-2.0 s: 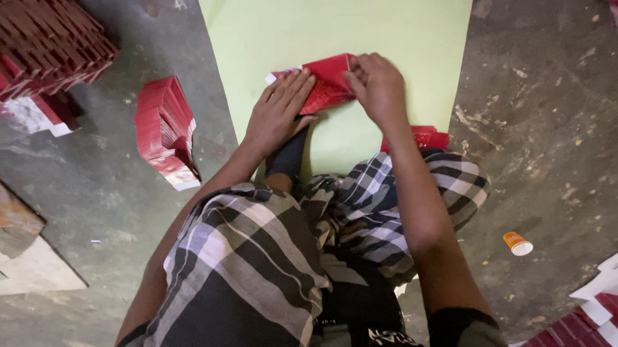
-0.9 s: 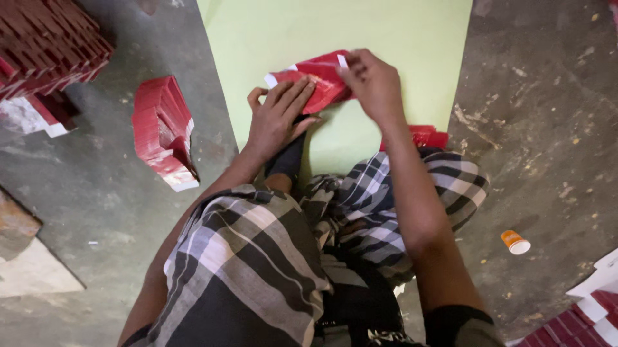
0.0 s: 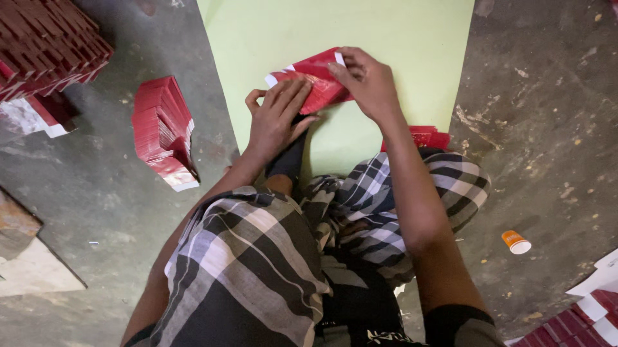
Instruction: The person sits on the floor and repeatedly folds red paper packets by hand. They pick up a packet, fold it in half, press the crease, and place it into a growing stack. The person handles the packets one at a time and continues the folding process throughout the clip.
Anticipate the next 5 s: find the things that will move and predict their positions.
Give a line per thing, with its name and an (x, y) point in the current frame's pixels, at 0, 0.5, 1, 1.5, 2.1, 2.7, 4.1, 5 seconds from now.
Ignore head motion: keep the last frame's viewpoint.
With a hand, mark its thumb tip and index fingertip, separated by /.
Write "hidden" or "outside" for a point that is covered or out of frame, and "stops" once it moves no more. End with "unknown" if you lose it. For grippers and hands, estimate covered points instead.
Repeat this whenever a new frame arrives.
left hand: (316, 121)/(306, 82) (316, 121)/(305, 82) (314, 117)/(303, 80) (312, 118)/(300, 81) (309, 118)/(297, 80) (310, 116)/(297, 80) (292, 99)/(294, 76) (294, 101)/(288, 78)
right hand: (332, 73)/(338, 57) (330, 71)/(336, 58) (328, 68)/(335, 56) (326, 70)/(337, 54) (317, 73)/(324, 55) (320, 73)/(330, 54) (320, 71)/(327, 59) (313, 72)/(322, 56)

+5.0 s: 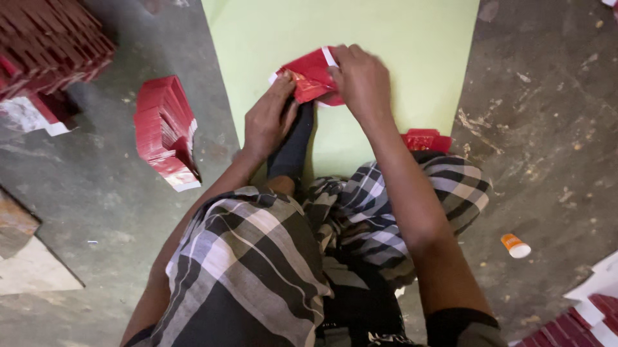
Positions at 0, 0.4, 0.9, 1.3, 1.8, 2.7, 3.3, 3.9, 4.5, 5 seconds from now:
stack of red paper packets: (313, 76) (306, 80) (308, 77) (306, 73) (336, 63) (338, 73) stops
left hand: (296, 102)/(292, 79) (297, 103)/(291, 79) (296, 102)/(292, 77) (294, 99)/(291, 76) (314, 75)/(302, 39) (331, 80)/(321, 40) (295, 123)/(299, 101) (298, 68)/(301, 42) unknown
right hand: (317, 73)/(325, 57) (310, 74)/(320, 55) (310, 76)/(318, 55) (314, 75)/(321, 62) (322, 95)/(323, 73) (343, 84)/(354, 101) (435, 92)/(439, 96) (457, 98)/(462, 94) (347, 74)/(349, 66) (345, 76)/(348, 64)

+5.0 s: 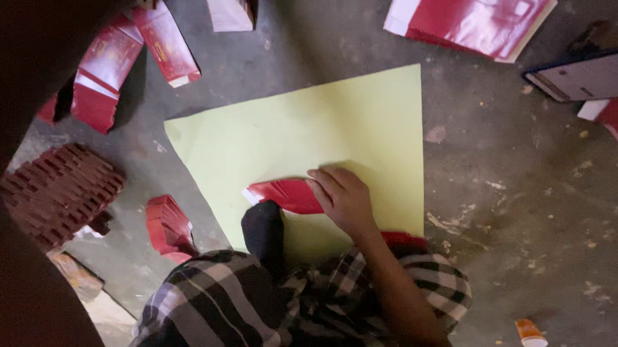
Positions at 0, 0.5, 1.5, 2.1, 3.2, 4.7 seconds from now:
stack of red paper packets: (232, 13) (266, 47) (273, 152) (290, 163) (318, 187) (308, 194)
right hand: (311, 183)/(313, 173) (311, 160)/(312, 151) (276, 201)/(307, 201) (289, 184)/(286, 180) (310, 208)/(307, 219) (298, 219)/(299, 214)

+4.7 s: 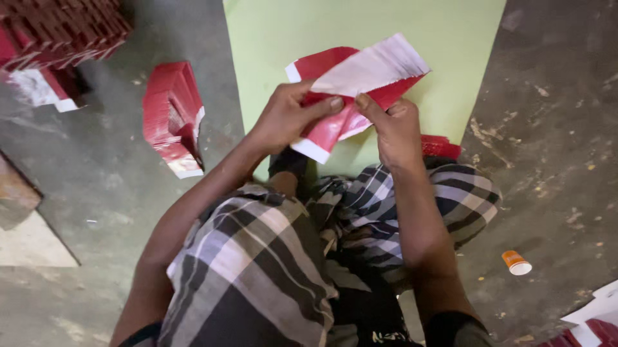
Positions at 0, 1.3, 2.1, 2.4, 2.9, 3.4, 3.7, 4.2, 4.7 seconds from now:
stack of red paper packets: (355, 90) (348, 88) (356, 87) (343, 88) (355, 83) (355, 84) (359, 82) (348, 80) (323, 65)
left hand: (344, 107)/(350, 93) (329, 101)/(334, 90) (322, 110)/(327, 83) (323, 99)/(327, 83) (320, 107)/(328, 77) (327, 108)/(335, 82) (322, 106)/(337, 74) (326, 92)/(327, 80) (288, 78)/(286, 62)
right hand: (356, 99)/(353, 98) (359, 98)/(355, 104) (366, 91)/(359, 101) (361, 98)/(363, 116) (362, 88)/(369, 116) (364, 88)/(353, 99) (367, 84)/(371, 113) (366, 90)/(356, 94) (352, 93)/(342, 93)

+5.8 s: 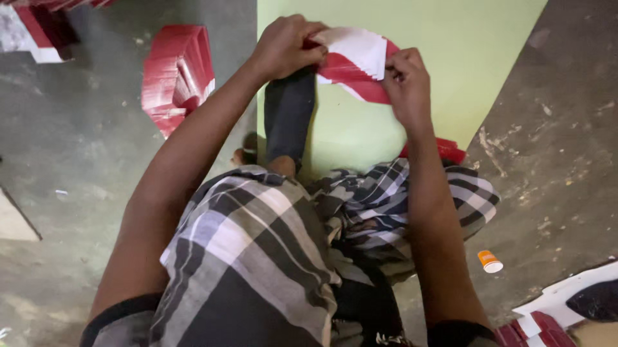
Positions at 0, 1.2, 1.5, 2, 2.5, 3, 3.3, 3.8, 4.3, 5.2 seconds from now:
stack of red paper packets: (350, 56) (348, 68) (346, 69) (342, 69) (342, 67) (340, 68) (339, 68) (336, 69) (337, 64) (330, 65)
left hand: (337, 47)/(341, 20) (321, 102)/(331, 62) (325, 104)/(331, 61) (326, 103)/(328, 65) (321, 105)/(326, 63) (323, 105)/(327, 62) (325, 103)/(328, 60) (321, 106)/(324, 63) stops
right hand: (377, 69)/(379, 60) (379, 64)/(392, 57) (371, 62)/(383, 55) (360, 73)/(370, 52) (364, 68)/(377, 57) (361, 65)/(372, 55) (364, 61)/(365, 47) (362, 61)/(373, 45) (363, 66)/(376, 54) (357, 56)/(363, 38)

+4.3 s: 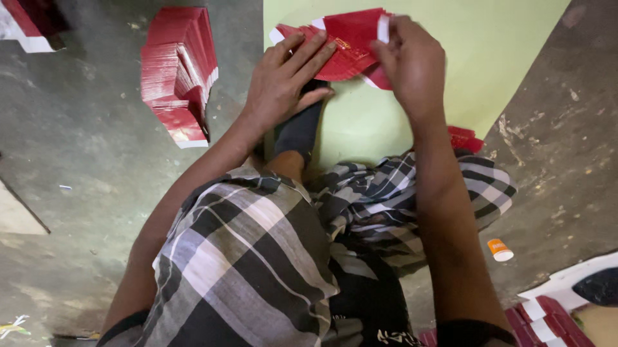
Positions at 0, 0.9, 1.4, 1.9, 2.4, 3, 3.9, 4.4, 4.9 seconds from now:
stack of red paper packets: (346, 45) (338, 46) (336, 46) (335, 45) (336, 39) (330, 38) stops
left hand: (329, 94)/(332, 45) (328, 93)/(329, 43) (330, 89)/(327, 41) (317, 80)/(325, 45) (306, 70)/(323, 42) (308, 65)/(321, 35) (302, 66)/(316, 38) stops
right hand: (374, 46)/(389, 33) (368, 37)/(376, 15) (363, 35)/(370, 13) (362, 39)/(373, 16) (365, 32)/(377, 25) (355, 36)/(361, 20) (352, 28)/(353, 17) (351, 30)/(356, 12) (344, 32)/(357, 8)

